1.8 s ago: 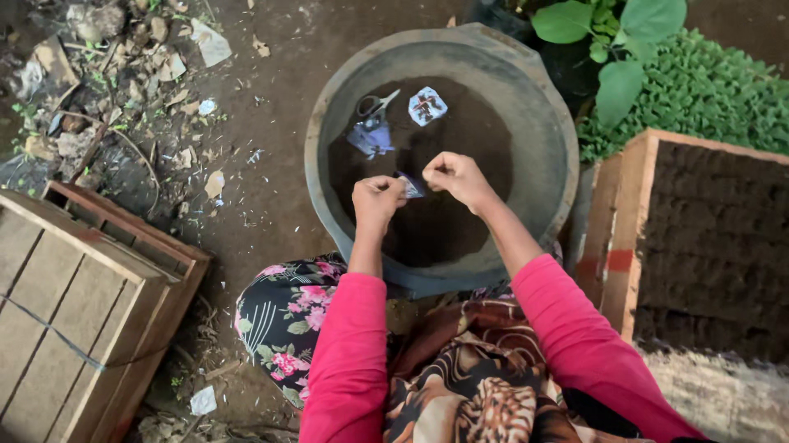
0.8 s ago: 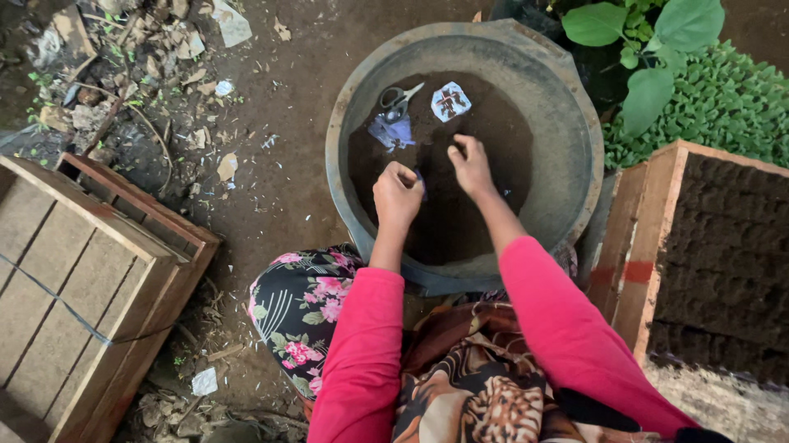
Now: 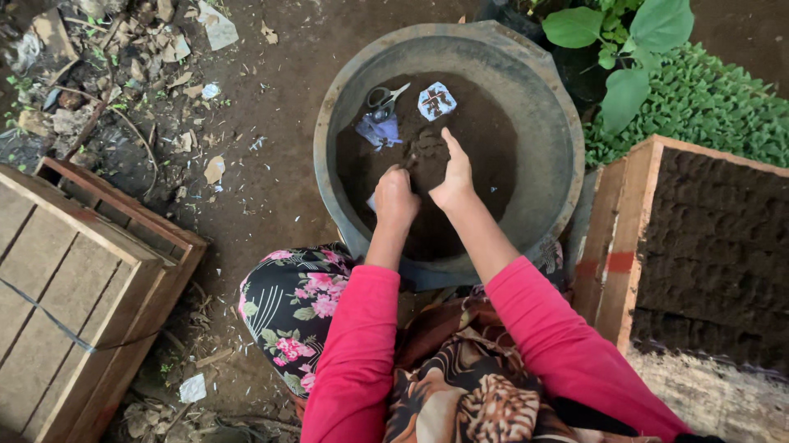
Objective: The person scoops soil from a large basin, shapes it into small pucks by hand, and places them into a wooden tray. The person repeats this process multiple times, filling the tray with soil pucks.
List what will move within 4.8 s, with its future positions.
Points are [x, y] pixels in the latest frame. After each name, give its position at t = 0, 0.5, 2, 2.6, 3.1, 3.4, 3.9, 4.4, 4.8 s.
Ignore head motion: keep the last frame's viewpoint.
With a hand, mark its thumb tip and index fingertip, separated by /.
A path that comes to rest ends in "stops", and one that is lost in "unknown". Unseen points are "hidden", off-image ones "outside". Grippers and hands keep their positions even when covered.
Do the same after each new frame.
small purple plastic seedling bag: [408, 180] [405, 183] [488, 206] outside outside hidden hidden hidden hidden
small purple plastic seedling bag: [372, 202] [372, 202] [372, 202] [364, 198] [370, 196] [383, 197] [436, 171] [409, 179] [403, 172]
left hand: [406, 196]/[407, 187] [407, 203]/[405, 195] [486, 221]/[491, 186] [363, 189]/[353, 187] [363, 194]/[361, 190] [381, 192]/[367, 190] [424, 175]/[421, 174] [406, 179]/[398, 173] [397, 179]/[402, 173]
right hand: [439, 127]/[422, 132] [418, 164]/[410, 163] [490, 225]/[492, 184] outside outside outside [441, 183]/[441, 168] [418, 163]/[425, 162] [423, 160]/[413, 173]

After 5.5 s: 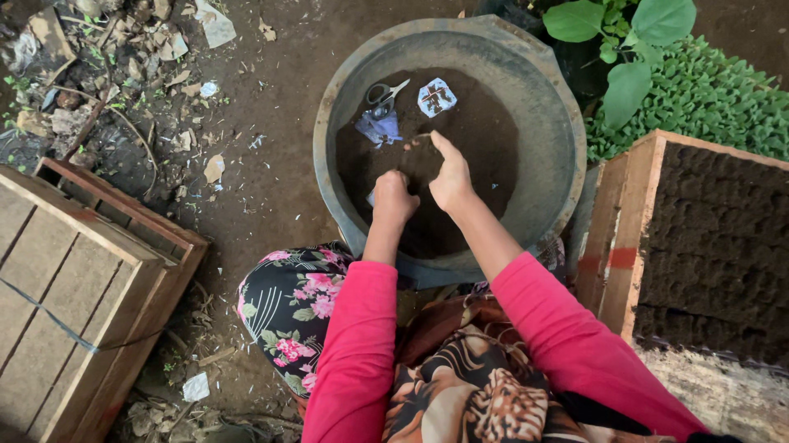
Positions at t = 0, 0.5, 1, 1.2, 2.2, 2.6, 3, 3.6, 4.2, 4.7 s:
small purple plastic seedling bag: [408, 183] [413, 192] [427, 193] [422, 190] outside outside outside outside outside hidden
small purple plastic seedling bag: [371, 198] [371, 198] [371, 198] [371, 198] [371, 198] [365, 199] [364, 199] [365, 200] [372, 197] [396, 195]
left hand: [411, 201]/[405, 193] [407, 203]/[409, 190] [443, 212]/[440, 195] [437, 203]/[434, 187] [369, 185]/[363, 167] [362, 192]/[358, 186] [362, 192]/[355, 189] [364, 192]/[359, 189] [359, 188]/[357, 189] [390, 187]/[387, 184]
right hand: [427, 131]/[418, 136] [422, 200]/[414, 195] [445, 202]/[441, 198] [428, 239]/[423, 231] outside outside outside outside [766, 348]/[778, 370] [556, 213]/[561, 197]

